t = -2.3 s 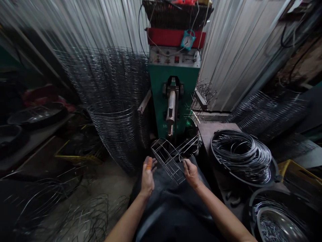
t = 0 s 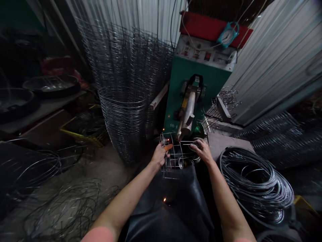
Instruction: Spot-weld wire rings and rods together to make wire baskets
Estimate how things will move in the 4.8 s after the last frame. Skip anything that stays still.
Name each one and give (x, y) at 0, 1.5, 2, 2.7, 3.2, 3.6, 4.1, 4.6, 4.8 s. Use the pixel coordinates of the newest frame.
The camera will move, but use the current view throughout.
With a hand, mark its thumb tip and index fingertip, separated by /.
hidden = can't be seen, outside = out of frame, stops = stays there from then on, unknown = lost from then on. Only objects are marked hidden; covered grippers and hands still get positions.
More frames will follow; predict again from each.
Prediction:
wire basket with arched handle: (174, 155) (174, 149) (174, 149) (175, 148) (168, 171) (165, 177) (161, 171) (176, 199) (174, 213)
left hand: (173, 145)/(167, 140) (171, 140)/(166, 135) (171, 139)/(166, 134) (171, 139)/(167, 134) (157, 156)/(160, 155) (151, 161)/(156, 159) (135, 158)/(141, 151) (172, 160)/(178, 149) (178, 138)/(181, 131)
right hand: (190, 144)/(192, 144) (185, 140)/(187, 142) (185, 140)/(187, 142) (185, 144)/(187, 145) (202, 160)/(201, 158) (201, 163)/(200, 159) (206, 160)/(206, 153) (192, 156)/(187, 151) (208, 143)/(203, 137)

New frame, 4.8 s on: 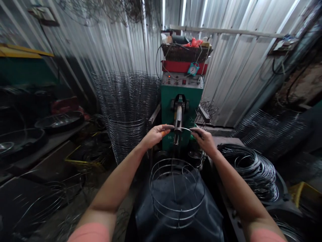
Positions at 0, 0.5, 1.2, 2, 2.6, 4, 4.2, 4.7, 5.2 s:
wire basket with arched handle: (177, 185) (176, 200) (176, 198) (175, 195) (173, 195) (175, 188) stops
left hand: (171, 133)/(172, 129) (170, 152)/(171, 148) (169, 149)/(174, 146) (169, 145)/(173, 143) (169, 146)/(172, 143) (153, 193)/(151, 190) (155, 192)/(155, 189) (155, 193)/(155, 189) (150, 196)/(148, 190)
right hand: (191, 134)/(188, 132) (184, 152)/(182, 152) (184, 149)/(179, 146) (182, 146)/(178, 145) (181, 146)/(179, 146) (196, 210)/(188, 209) (197, 210)/(189, 206) (197, 211)/(190, 209) (197, 212)/(190, 211)

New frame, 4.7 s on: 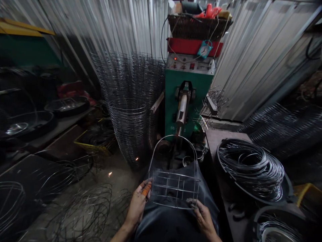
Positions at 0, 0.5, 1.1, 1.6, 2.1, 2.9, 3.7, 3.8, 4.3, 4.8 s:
wire basket with arched handle: (174, 180) (174, 181) (171, 182) (155, 181) (165, 170) (166, 165) (162, 165) (163, 164) (165, 161) (165, 155)
small metal wire piece: hidden hidden hidden hidden hidden hidden (181, 146) (182, 145) (181, 141) (180, 137)
left hand: (152, 184)/(152, 180) (147, 186)/(146, 179) (147, 189)/(152, 190) (132, 201)/(135, 190) (159, 187)/(154, 172) (161, 173)/(155, 163) (155, 169)/(150, 161) (156, 168)/(151, 160) (159, 161)/(154, 157) (160, 153)/(155, 151)
right hand: (193, 205)/(186, 201) (193, 206)/(186, 204) (188, 206)/(182, 204) (203, 210)/(199, 203) outside outside (182, 145)/(181, 151) (182, 144)/(181, 150) (181, 141)/(181, 146) (180, 137)/(181, 140)

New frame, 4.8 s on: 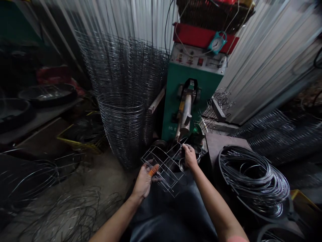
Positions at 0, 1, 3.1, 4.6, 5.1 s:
wire basket with arched handle: (164, 167) (161, 165) (167, 180) (163, 170) (162, 168)
left hand: (159, 165)/(152, 161) (159, 166)/(151, 161) (162, 184)/(156, 178) (156, 173)/(154, 174) (157, 170)/(154, 171)
right hand: (182, 144)/(182, 148) (184, 170)/(181, 168) outside (183, 147)/(182, 153) (182, 144)/(181, 148)

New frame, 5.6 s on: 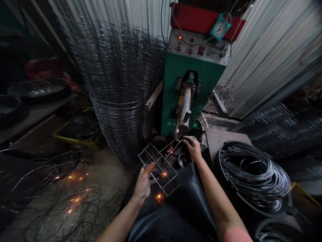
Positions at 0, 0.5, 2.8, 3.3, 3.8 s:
round wire basket without handle: hidden hidden hidden (80, 68) (158, 176)
left hand: (153, 167)/(150, 166) (149, 161)/(147, 159) (126, 117)/(115, 104) (37, 69)/(33, 70) (132, 151)/(133, 145)

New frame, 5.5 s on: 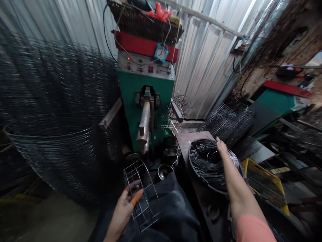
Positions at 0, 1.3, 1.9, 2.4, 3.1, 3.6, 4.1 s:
round wire basket without handle: (141, 195) (135, 193) (132, 193) (133, 196) (130, 199) (130, 199) (134, 203)
curved wire hoop: hidden (200, 147) (193, 153) (184, 163) (162, 177) (182, 165) (240, 154)
left hand: (143, 190)/(138, 182) (136, 191)/(134, 183) (132, 193)/(130, 185) (121, 178)/(130, 181) (110, 179)/(127, 183) (117, 182)/(126, 183) (129, 193)/(130, 186)
right hand: (217, 138)/(217, 141) (199, 141)/(200, 140) (185, 155)/(184, 156) (203, 164)/(199, 159) (193, 180)/(191, 173) (206, 178)/(203, 169) (234, 159)/(227, 154)

